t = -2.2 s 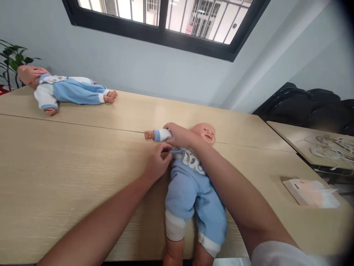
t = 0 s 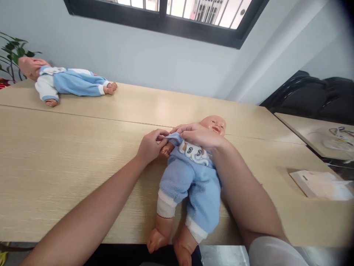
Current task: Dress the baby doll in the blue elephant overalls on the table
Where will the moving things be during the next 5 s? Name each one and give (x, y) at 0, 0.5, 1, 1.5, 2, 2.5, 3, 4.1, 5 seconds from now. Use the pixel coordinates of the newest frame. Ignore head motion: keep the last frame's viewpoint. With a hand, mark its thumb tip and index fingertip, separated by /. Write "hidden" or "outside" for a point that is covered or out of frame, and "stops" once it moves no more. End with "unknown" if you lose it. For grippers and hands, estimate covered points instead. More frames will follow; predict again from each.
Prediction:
baby doll in white shirt: (195, 155) (198, 155) (198, 158) (196, 158) (196, 156) (197, 150) (192, 149) (189, 147) (186, 150)
blue elephant overalls: (191, 177) (194, 179) (194, 182) (194, 182) (193, 182) (193, 178) (187, 175) (187, 172) (181, 176)
left hand: (167, 139)/(169, 136) (169, 137)/(169, 135) (170, 139)/(170, 138) (172, 143)/(168, 143) (169, 151)/(174, 137) (170, 147)/(170, 133) (161, 139)/(163, 130) (171, 142)/(170, 141) (160, 139)/(161, 138)
right hand: (179, 136)/(176, 139) (180, 134)/(178, 138) (187, 141)/(176, 140) (179, 135)/(168, 130) (181, 128)/(174, 128) (189, 122)/(185, 125) (186, 126)/(182, 125) (179, 123)/(177, 126) (185, 132)/(180, 133)

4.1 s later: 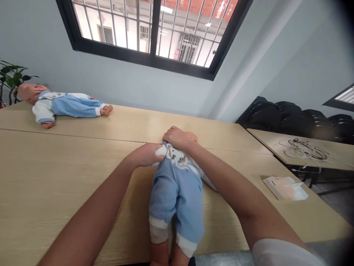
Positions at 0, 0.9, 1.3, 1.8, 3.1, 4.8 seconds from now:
baby doll in white shirt: (177, 161) (175, 164) (174, 167) (176, 165) (177, 169) (179, 173)
blue elephant overalls: (177, 185) (172, 189) (172, 190) (172, 189) (172, 189) (177, 196)
left hand: (162, 158)/(162, 157) (153, 155)/(154, 154) (151, 157)/(153, 154) (165, 160)/(169, 157) (181, 159)/(183, 157) (193, 171)/(182, 168)
right hand: (169, 140)/(167, 144) (173, 148)/(170, 150) (168, 155)/(162, 155) (208, 177)/(208, 165) (212, 158)/(218, 152) (194, 162)/(192, 162)

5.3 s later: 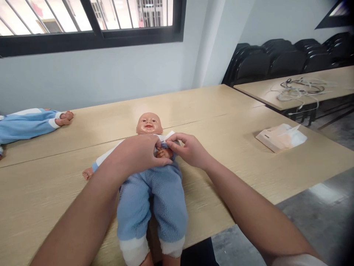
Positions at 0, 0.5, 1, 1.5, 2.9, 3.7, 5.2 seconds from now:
baby doll in white shirt: (149, 163) (150, 165) (152, 165) (151, 165) (157, 162) (155, 163) (153, 162)
blue elephant overalls: (152, 189) (151, 191) (153, 195) (153, 194) (158, 210) (154, 202) (156, 206)
left hand: (167, 158)/(154, 156) (169, 167)/(156, 162) (166, 168)/(154, 162) (166, 168)/(153, 163) (164, 175)/(158, 171) (158, 170)/(151, 166) (162, 178)/(151, 173)
right hand: (167, 144)/(167, 147) (165, 149)/(164, 155) (172, 147)/(172, 156) (177, 143)/(176, 140) (182, 150)/(179, 147) (177, 150)/(177, 148) (174, 142)/(171, 146)

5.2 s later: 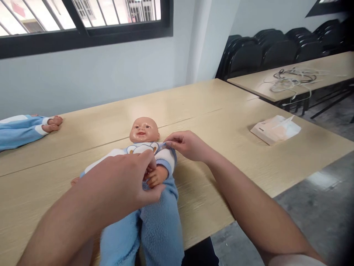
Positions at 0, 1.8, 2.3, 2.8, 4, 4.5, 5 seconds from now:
baby doll in white shirt: (144, 166) (147, 167) (144, 167) (139, 168) (140, 169) (147, 168) (149, 160)
blue elephant overalls: (149, 211) (150, 196) (148, 196) hidden (147, 198) stops
left hand: (153, 181)/(141, 178) (143, 164)/(136, 156) (134, 159)/(126, 149) (136, 157)/(129, 147) (153, 162)/(142, 156) (206, 205)/(206, 187) (120, 260)/outside
right hand: (166, 142)/(164, 146) (167, 137)/(170, 140) (162, 151)/(167, 153) unknown

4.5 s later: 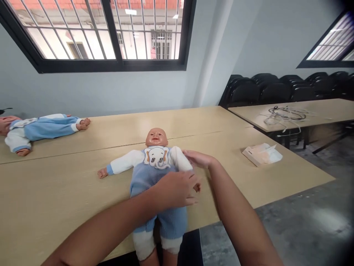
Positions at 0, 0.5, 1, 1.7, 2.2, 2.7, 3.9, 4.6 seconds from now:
baby doll in white shirt: (157, 166) (157, 163) (156, 165) (150, 170) (151, 168) (151, 171) (153, 168) (153, 169)
blue elephant overalls: (155, 185) (155, 185) (156, 186) (151, 188) (149, 190) (148, 193) (153, 185) (153, 183)
left hand: (197, 199)/(199, 186) (131, 225)/(129, 227) (129, 230)/(131, 228) (124, 238)/(126, 231) (121, 254)/(123, 261) unknown
right hand: (181, 152)/(175, 156) (181, 155)/(178, 152) outside outside outside outside (169, 257)/(167, 252) (177, 249)/(175, 257)

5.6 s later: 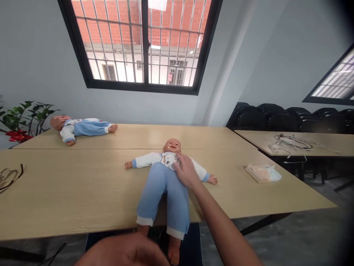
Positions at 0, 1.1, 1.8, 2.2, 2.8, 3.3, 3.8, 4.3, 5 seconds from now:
baby doll in white shirt: (169, 164) (169, 158) (169, 159) (169, 159) (169, 159) (169, 159) (168, 160) (168, 156) (187, 149)
blue elephant overalls: (165, 182) (165, 182) (165, 182) (165, 182) (165, 182) (165, 182) (165, 182) (166, 178) (176, 158)
left hand: (147, 258)/(162, 253) (154, 150)/(157, 150) (155, 149)/(160, 148) (157, 150)/(160, 148) (158, 150)/(161, 149) (154, 148)/(155, 147) (142, 145)/(142, 149) (161, 153)/(154, 157) (169, 168)/(175, 162)
right hand: (174, 163)/(174, 155) (179, 151)/(179, 152) (179, 150)/(178, 154) (179, 150)/(179, 154) (179, 150)/(178, 154) (179, 150)/(179, 150) (192, 150)/(192, 154) (163, 167)/(160, 160) (182, 152)/(182, 146)

